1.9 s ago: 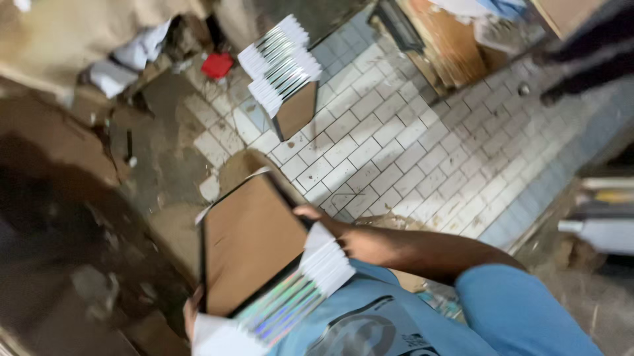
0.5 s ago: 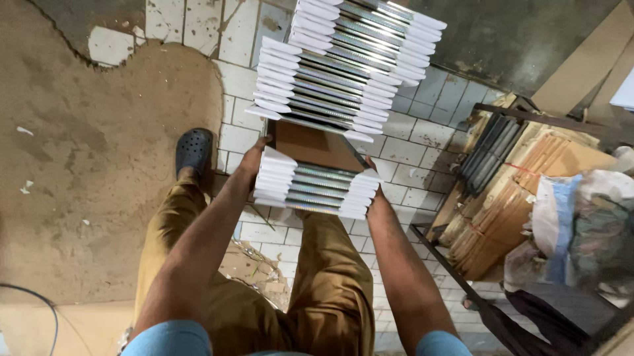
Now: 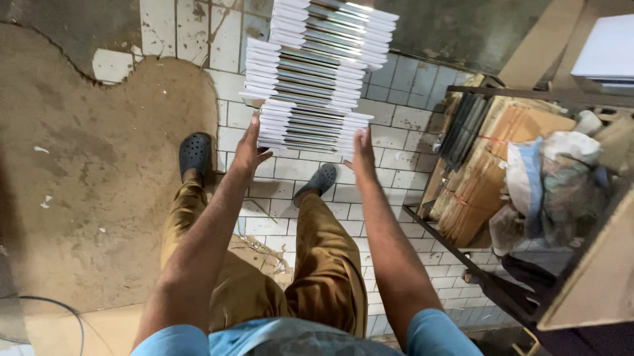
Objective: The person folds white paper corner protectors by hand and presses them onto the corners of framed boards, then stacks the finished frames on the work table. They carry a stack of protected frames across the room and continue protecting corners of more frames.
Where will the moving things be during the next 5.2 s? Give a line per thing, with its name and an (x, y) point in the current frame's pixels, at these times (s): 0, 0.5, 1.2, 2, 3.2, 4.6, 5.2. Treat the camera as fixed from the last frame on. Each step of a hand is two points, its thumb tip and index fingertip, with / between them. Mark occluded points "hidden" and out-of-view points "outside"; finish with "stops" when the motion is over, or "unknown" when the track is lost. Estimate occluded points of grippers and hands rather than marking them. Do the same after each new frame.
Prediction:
left hand: (257, 107)/(261, 107) (263, 219)/(240, 176) outside outside unknown
right hand: (358, 127)/(363, 121) (303, 237)/(317, 194) (43, 224)/(41, 160) outside unknown

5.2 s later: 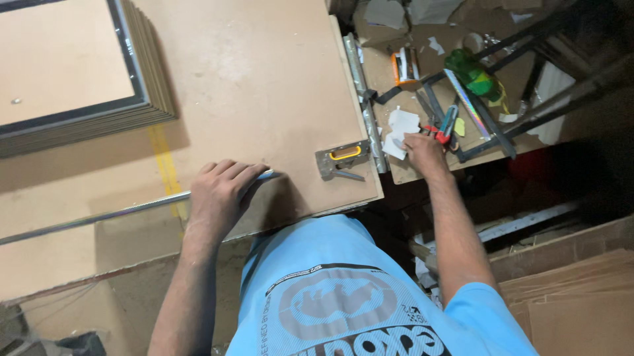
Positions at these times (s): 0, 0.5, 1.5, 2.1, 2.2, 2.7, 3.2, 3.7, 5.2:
black-edged framed board: (134, 210) (125, 196) (129, 200) (134, 199) (135, 198) (132, 206) (159, 206) (158, 199) (181, 197)
staple gun with yellow trim: (342, 160) (342, 160) (342, 160) (342, 160) (342, 160) (342, 160) (338, 159) (341, 182) (325, 165)
white paper corner protector: (396, 144) (338, 126) (256, 160) (242, 154) (243, 152) (251, 162) (266, 168) (278, 168) (278, 169)
left hand: (256, 184)/(263, 168) (245, 170)/(249, 152) (243, 174)/(230, 153) (236, 167)/(228, 153) (238, 165)/(230, 154) (248, 171)/(241, 157) (260, 186)/(260, 177) (279, 184)/(271, 176) (130, 255)/(100, 256)
right hand: (398, 145)/(399, 140) (355, 144)/(355, 142) (277, 171)/(282, 162) (260, 162)/(260, 156) (260, 160)/(260, 154) (248, 154)/(251, 161) (316, 169)/(324, 143) (328, 188)/(338, 179) (292, 183)/(299, 165)

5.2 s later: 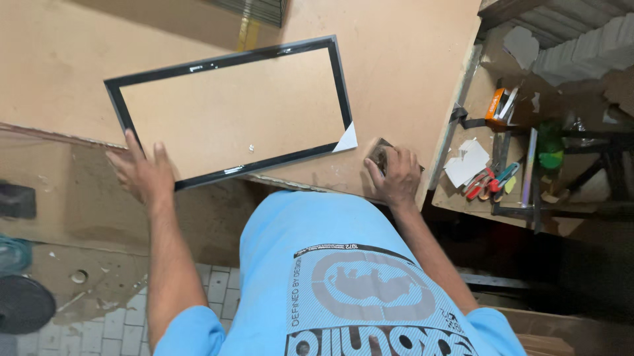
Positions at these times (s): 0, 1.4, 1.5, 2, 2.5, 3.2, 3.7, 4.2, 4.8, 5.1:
black-edged framed board: (233, 111) (347, 156) (350, 155) (352, 214) (350, 215) (357, 196) (382, 252) (250, 138) (263, 138) (268, 144)
staple gun with yellow trim: (386, 158) (385, 164) (385, 164) (385, 164) (385, 164) (385, 164) (385, 164) (379, 145) (396, 154) (375, 153)
white paper corner protector: (347, 139) hidden hidden hidden hidden hidden hidden (208, 27) hidden hidden
white paper corner protector: hidden (464, 175) (462, 177) (468, 156) (463, 107) (455, 125) (462, 253) (351, 155) (353, 148) (351, 146)
left hand: (168, 145)/(136, 130) (324, 164)/(343, 128) (328, 156)/(347, 118) (451, 142)/(486, 120) (464, 147)/(527, 82) (440, 142)/(467, 114) (439, 272)/(470, 244) (358, 173)/(354, 178) (356, 164)/(348, 155) (355, 164)/(349, 154)
right hand: (365, 163)/(383, 151) (459, 186)/(467, 179) (464, 182)/(467, 178) (474, 152)/(474, 152) (452, 122)/(473, 100) (442, 147)/(462, 112) (387, 195)/(384, 198) (370, 166)/(380, 141) (396, 167)/(406, 163) (372, 167)/(384, 161)

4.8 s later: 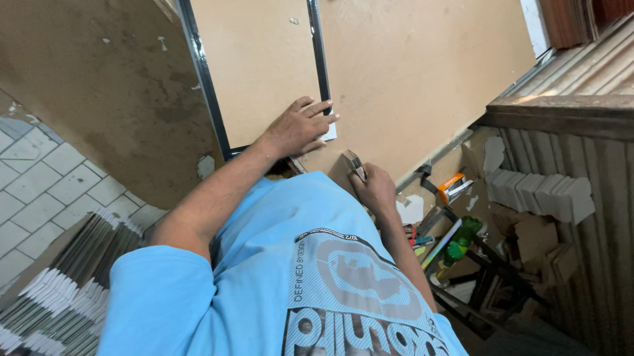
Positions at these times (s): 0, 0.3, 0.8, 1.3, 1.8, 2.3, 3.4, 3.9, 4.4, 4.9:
black-edged framed board: (258, 54) (258, 65) (257, 62) (261, 51) (286, 47) (337, 81) (361, 46) (361, 45) (361, 43) (355, 57)
staple gun with yellow trim: (355, 166) (341, 151) (340, 150) (384, 159) (413, 175) (429, 195) stops
white paper corner protector: (330, 130) (330, 127) (330, 128) (328, 129) (371, 141) hidden hidden hidden hidden hidden
white paper corner protector: hidden hidden hidden hidden hidden (398, 220) (393, 124) (392, 125) (399, 123) (393, 147)
left hand: (322, 146)/(322, 132) (322, 145)/(323, 132) (323, 146)/(323, 133) (219, 57)/(185, 26) (297, 65)/(288, 48) (339, 66)/(320, 63) (389, 129)/(423, 105) (381, 118)/(417, 110) (392, 124)/(408, 118) (394, 151)/(409, 143)
right hand: (351, 173)/(361, 177) (335, 157)/(347, 161) (330, 154)/(346, 162) (342, 159)/(357, 150) (362, 158)/(379, 150) (383, 224)/(400, 224) (377, 140)/(385, 141) (377, 136)/(382, 137) (382, 137)/(386, 138) (392, 134)/(381, 139)

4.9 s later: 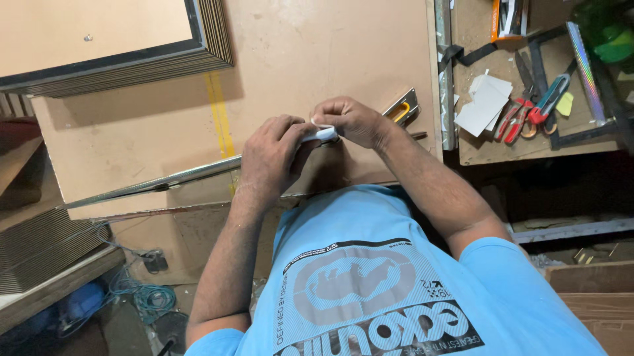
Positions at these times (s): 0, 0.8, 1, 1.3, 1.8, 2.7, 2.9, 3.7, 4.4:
black-edged framed board: (193, 173) (254, 160) (252, 164) (250, 166) (256, 164) (220, 154) (200, 155) outside outside
staple gun with yellow trim: (402, 112) (407, 130) (409, 136) (392, 131) (380, 130) (390, 108) stops
white paper corner protector: hidden (169, 186) (168, 189) (172, 187) (173, 178) (118, 174) (53, 148) outside outside
white paper corner protector: hidden (297, 54) (297, 53) (302, 52) (299, 45) (248, 54) hidden hidden hidden
white paper corner protector: (322, 133) (364, 114) (367, 121) (368, 121) (368, 114) (318, 107) hidden hidden hidden
white paper corner protector: hidden hidden hidden hidden hidden hidden hidden (489, 93) (315, 25)
left hand: (314, 144)/(311, 128) (369, 134)/(367, 135) (367, 138)/(362, 134) (372, 140)/(360, 129) (371, 135)/(361, 124) (150, 216)/(165, 213) (143, 282)/(118, 249) (155, 104)/(93, 38) (148, 87)/outside
right hand: (317, 121)/(320, 130) (424, 144)/(424, 124) (420, 147)/(427, 139) (399, 141)/(411, 137) (391, 139)/(402, 136) (340, 126)/(332, 111) (314, 125)/(303, 112) (485, 113)/(499, 94) (353, 57)/(360, 41)

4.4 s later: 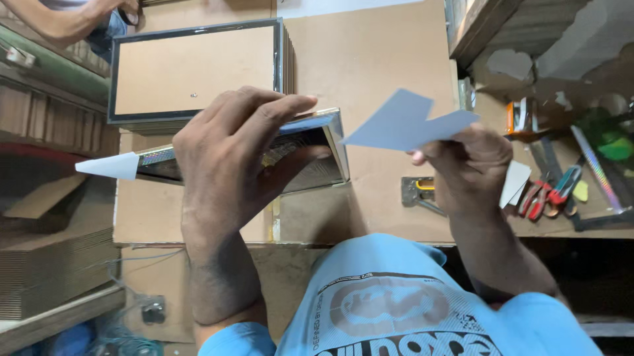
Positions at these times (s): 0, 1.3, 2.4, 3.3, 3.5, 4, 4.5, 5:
black-edged framed board: (228, 153) (229, 251) (300, 212) (309, 218) (309, 217) (273, 203) (264, 223) (291, 298)
staple gun with yellow trim: (420, 192) (420, 192) (436, 197) (401, 207) (403, 202) (394, 185) (417, 182) (417, 182)
white paper corner protector: (111, 166) (158, 273) (342, 281) (341, 280) (341, 277) (337, 266) (317, 290) (347, 144)
white paper corner protector: hidden hidden hidden hidden hidden hidden (186, 234) (225, 302)
white paper corner protector: hidden hidden hidden hidden hidden (225, 165) (216, 182) (275, 242)
white paper corner protector: (406, 125) (344, 229) (378, 206) (377, 207) (376, 205) (367, 208) (358, 223) (388, 270)
left hand: (330, 147)/(308, 99) (342, 242)/(335, 213) (386, 219)/(377, 213) (386, 219)/(374, 207) (385, 217)/(374, 207) (379, 223)/(362, 205) (341, 252)/(338, 238) outside
right hand: (428, 145)/(435, 137) (326, 212)/(323, 213) (443, 205)/(448, 195) (400, 217)/(409, 207) (404, 211)/(412, 201) (399, 191)/(404, 175) (373, 191)/(364, 171) (347, 240)/(333, 232)

